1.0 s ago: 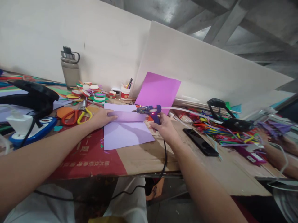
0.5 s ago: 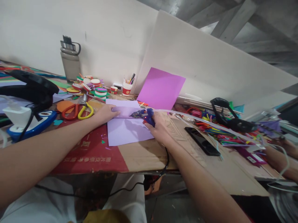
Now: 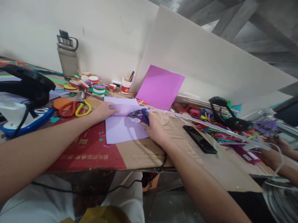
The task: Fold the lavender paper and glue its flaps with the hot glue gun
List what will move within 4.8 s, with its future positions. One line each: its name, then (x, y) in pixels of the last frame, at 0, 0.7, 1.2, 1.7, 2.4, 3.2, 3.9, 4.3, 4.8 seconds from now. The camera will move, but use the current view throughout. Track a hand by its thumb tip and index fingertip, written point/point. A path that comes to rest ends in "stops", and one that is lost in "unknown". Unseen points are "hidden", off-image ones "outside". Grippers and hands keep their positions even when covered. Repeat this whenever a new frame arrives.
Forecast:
blue hot glue gun: (141, 115) (145, 114) (149, 114) (152, 114) (148, 114) (141, 115) (137, 115) (134, 115) (132, 116)
left hand: (119, 111)/(117, 111) (119, 110)/(115, 110) (118, 110)/(115, 110) (119, 111)/(116, 110) (120, 111)/(118, 112) (119, 111)/(118, 110) (120, 109)/(116, 112) (121, 111)/(120, 110) (117, 113)/(110, 116)
right hand: (142, 122)/(142, 116) (147, 121)/(147, 114) (151, 120)/(151, 114) (154, 120)/(154, 114) (151, 121)/(150, 115) (144, 122)/(144, 116) (140, 122)/(140, 117) (137, 123)/(137, 116) (135, 123)/(135, 118)

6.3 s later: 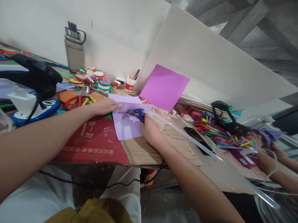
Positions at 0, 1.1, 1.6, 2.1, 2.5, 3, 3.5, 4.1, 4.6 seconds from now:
blue hot glue gun: (138, 114) (168, 115) (165, 118) stops
left hand: (123, 106)/(116, 112) (123, 103)/(121, 113) (130, 121)/(133, 114) (131, 124)/(134, 116) (131, 125)/(134, 117) (133, 122)/(135, 117) (130, 117)/(129, 115) (132, 122)/(132, 114) (130, 122)/(131, 113)
right hand: (140, 122)/(140, 116) (166, 116)/(165, 119) (148, 113)/(147, 108) (136, 120)/(136, 113) (140, 117)/(142, 115) (134, 119)/(133, 113) (140, 116)/(144, 116) (132, 120)/(132, 113) (137, 116)/(141, 115)

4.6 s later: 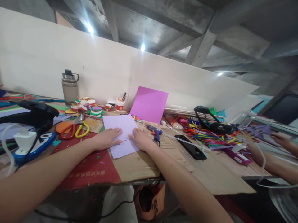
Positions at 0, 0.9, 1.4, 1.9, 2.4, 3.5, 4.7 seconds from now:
left hand: (122, 142)/(123, 133) (121, 139)/(120, 129) (122, 139)/(119, 129) (123, 138)/(120, 129) (122, 139)/(119, 129) (120, 138)/(118, 129) (123, 139)/(123, 133)
right hand: (129, 134)/(133, 132) (124, 141)/(126, 141) (135, 130)/(138, 135) (134, 130)/(135, 138) (137, 139)/(134, 138) (122, 137)/(123, 139) (126, 135)/(128, 137)

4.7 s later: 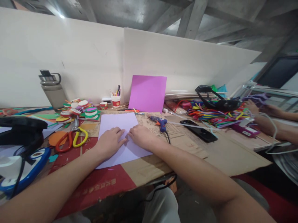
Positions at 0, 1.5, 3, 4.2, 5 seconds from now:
left hand: (127, 139)/(125, 131) (121, 135)/(121, 133) (123, 135)/(123, 135) stops
right hand: (129, 133)/(132, 134) (124, 138)/(124, 136) (128, 133)/(130, 134) (132, 131)/(134, 133) (127, 134)/(128, 134)

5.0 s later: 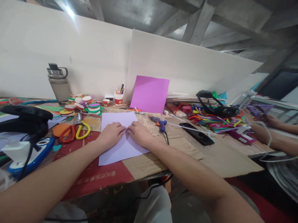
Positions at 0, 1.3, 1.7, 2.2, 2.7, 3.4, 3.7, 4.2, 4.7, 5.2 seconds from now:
left hand: (125, 132)/(126, 131) (125, 131)/(125, 130) (125, 131)/(125, 131) (125, 131)/(126, 130) (120, 129)/(119, 130) (126, 134)/(124, 129) (127, 134)/(125, 128) (125, 132)/(124, 126) (128, 135)/(126, 127) (128, 137)/(125, 127)
right hand: (128, 131)/(129, 131) (128, 129)/(130, 132) (129, 128)/(132, 131) (126, 131)/(128, 133) (133, 127)/(136, 128) (129, 130)/(127, 128) (129, 131)/(127, 131) (132, 130)/(131, 128) (131, 132)/(130, 127) (129, 134)/(127, 128)

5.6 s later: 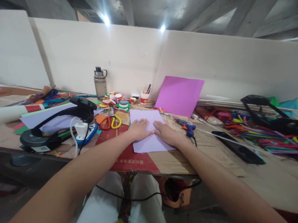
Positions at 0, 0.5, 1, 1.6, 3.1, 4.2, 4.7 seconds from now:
left hand: (155, 132)/(150, 122) (155, 132)/(149, 123) (154, 132)/(152, 125) (150, 126)/(149, 122) (142, 117)/(138, 119) (142, 119)/(137, 119) (141, 120)/(137, 119)
right hand: (154, 131)/(153, 124) (155, 131)/(153, 124) (154, 135)/(153, 125) (156, 135)/(152, 125) (167, 116)/(165, 112) (186, 122)/(190, 121) unknown

